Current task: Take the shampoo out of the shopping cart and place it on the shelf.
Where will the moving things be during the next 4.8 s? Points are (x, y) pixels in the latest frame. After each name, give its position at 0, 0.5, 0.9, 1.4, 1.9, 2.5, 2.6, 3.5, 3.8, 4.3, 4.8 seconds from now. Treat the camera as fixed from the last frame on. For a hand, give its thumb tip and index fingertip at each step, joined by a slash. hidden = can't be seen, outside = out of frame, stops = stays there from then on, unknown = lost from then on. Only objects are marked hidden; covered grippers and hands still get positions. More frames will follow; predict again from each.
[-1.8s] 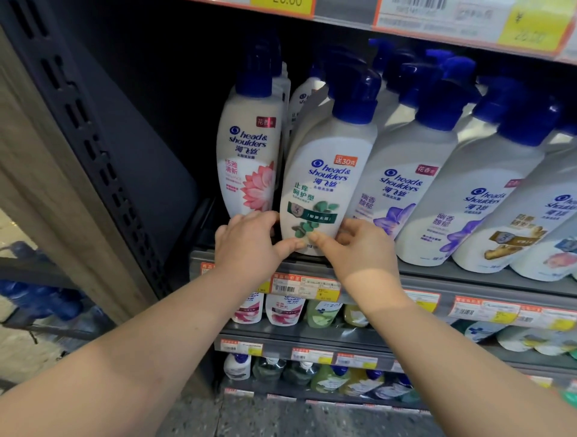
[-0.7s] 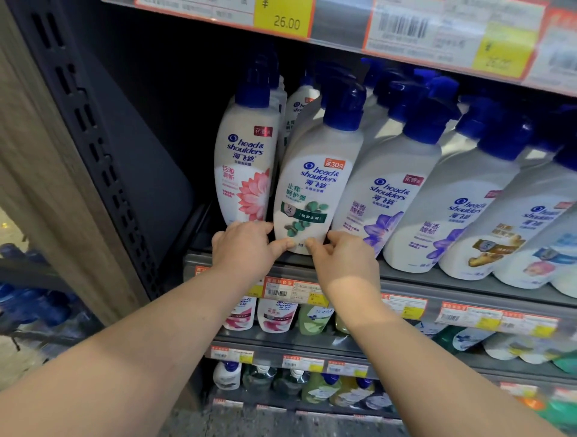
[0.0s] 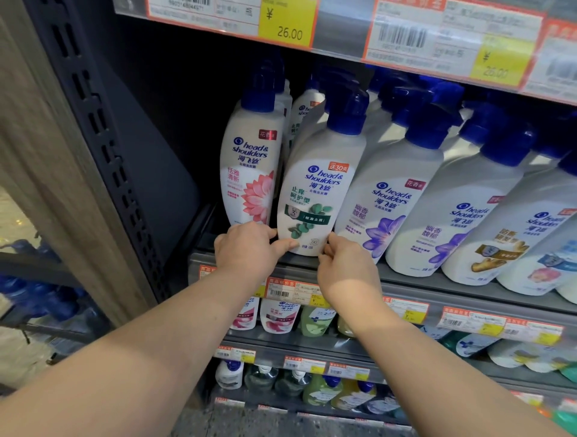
left hand: (296, 235)/(279, 235) (236, 281)/(219, 265) outside unknown
right hand: (326, 250)/(320, 248) (321, 283)/(320, 242) outside/(50, 350) unknown

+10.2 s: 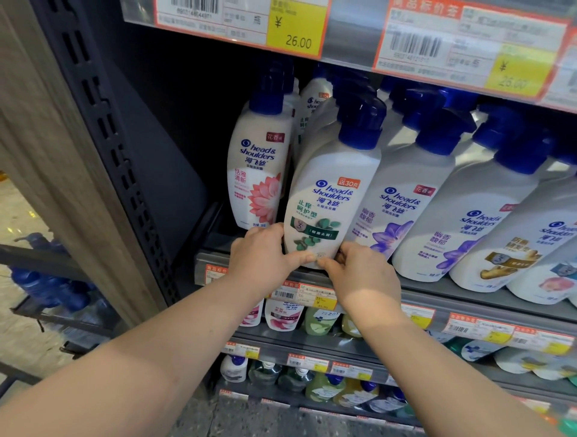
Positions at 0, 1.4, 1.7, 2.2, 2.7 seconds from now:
white pump shampoo bottle with green leaf label: (330, 194) (337, 181) stops
white pump shampoo bottle with pink flower label: (259, 160) (259, 159) (255, 171) stops
left hand: (312, 249)/(294, 235) (262, 198)/(239, 179) (263, 214)/(237, 188) (268, 222)/(242, 196) (265, 227)/(238, 193)
right hand: (318, 250)/(332, 257) (267, 171)/(269, 158) (261, 191)/(262, 166) (267, 197)/(262, 170) (268, 186)/(276, 137)

